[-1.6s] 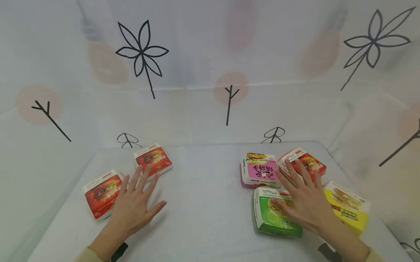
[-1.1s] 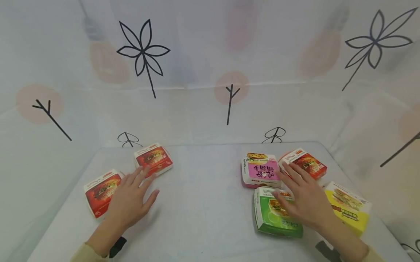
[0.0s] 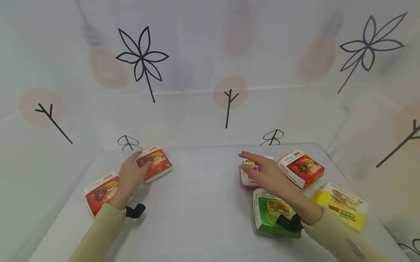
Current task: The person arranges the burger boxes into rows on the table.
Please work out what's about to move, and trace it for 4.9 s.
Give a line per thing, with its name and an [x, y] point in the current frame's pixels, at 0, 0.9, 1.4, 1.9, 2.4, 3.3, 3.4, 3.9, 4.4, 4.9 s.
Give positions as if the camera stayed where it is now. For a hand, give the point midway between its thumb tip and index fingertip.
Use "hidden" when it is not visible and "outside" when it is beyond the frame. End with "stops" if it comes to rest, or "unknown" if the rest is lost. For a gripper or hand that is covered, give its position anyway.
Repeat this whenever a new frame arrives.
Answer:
red burger box: [155, 162] [166, 163] [176, 163] [182, 164] [183, 165] [180, 163] stops
left hand: [151, 157] [164, 159] [175, 161] [183, 163] [184, 165] [176, 163] stops
right hand: [246, 161] [218, 146] [204, 148] [197, 153] [196, 155] [199, 157] [199, 157] [200, 160] stops

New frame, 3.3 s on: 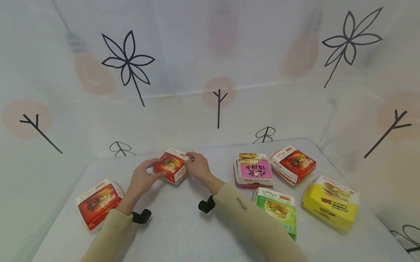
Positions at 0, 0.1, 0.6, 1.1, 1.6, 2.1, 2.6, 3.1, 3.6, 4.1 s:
right hand: [192, 158] [192, 159] [193, 161] [194, 163] [192, 163] [188, 166] [189, 166] [190, 165] stops

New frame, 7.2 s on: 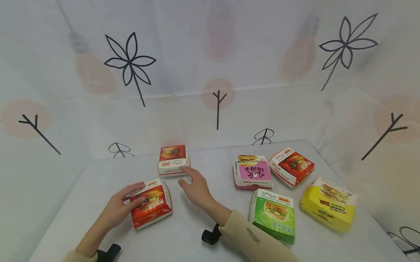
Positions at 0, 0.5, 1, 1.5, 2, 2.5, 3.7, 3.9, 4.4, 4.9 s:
red burger box: [150, 203] [167, 200] [174, 197] stops
left hand: [151, 191] [169, 189] [177, 186] [172, 186] [172, 191] [164, 191] [170, 198] [170, 198] [167, 196] [162, 194]
right hand: [184, 174] [184, 178] [188, 182] [188, 184] [189, 185] [192, 188] [188, 193] [187, 194] [188, 194] [194, 193]

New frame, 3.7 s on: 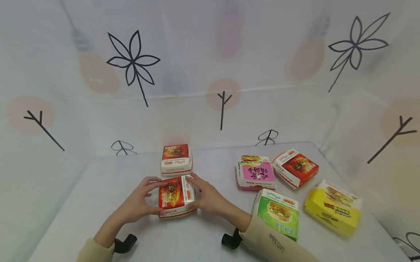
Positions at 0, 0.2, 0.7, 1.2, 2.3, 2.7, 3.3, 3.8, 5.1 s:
left hand: [172, 198] [172, 197] [169, 196] [164, 194] [172, 196] stops
right hand: [190, 193] [190, 194] [191, 194] [197, 193] [192, 197] [191, 194] [191, 191] [192, 191] [262, 157]

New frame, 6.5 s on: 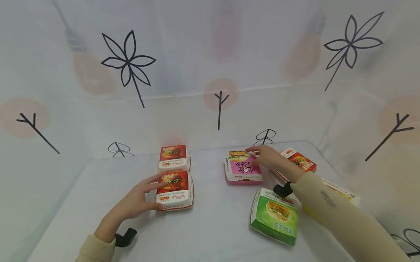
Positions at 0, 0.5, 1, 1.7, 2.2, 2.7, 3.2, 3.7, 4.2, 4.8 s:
pink burger box: [243, 167] [229, 162] [224, 160] [215, 161] [213, 160] [212, 162] [215, 166] [217, 166] [216, 162] [215, 160]
left hand: [171, 195] [172, 195] [171, 183] [193, 155] [207, 158] [207, 161] [212, 161] stops
right hand: [253, 158] [239, 152] [234, 151] [226, 151] [224, 150] [228, 151] [228, 154] [226, 156] [226, 154] [228, 153]

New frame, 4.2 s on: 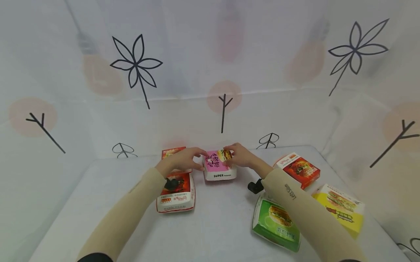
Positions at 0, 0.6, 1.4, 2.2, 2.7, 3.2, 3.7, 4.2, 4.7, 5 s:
right hand: [229, 156] [231, 156] [229, 159] [230, 160] [229, 158] [229, 157] [237, 152] [268, 169] [289, 195] [290, 202]

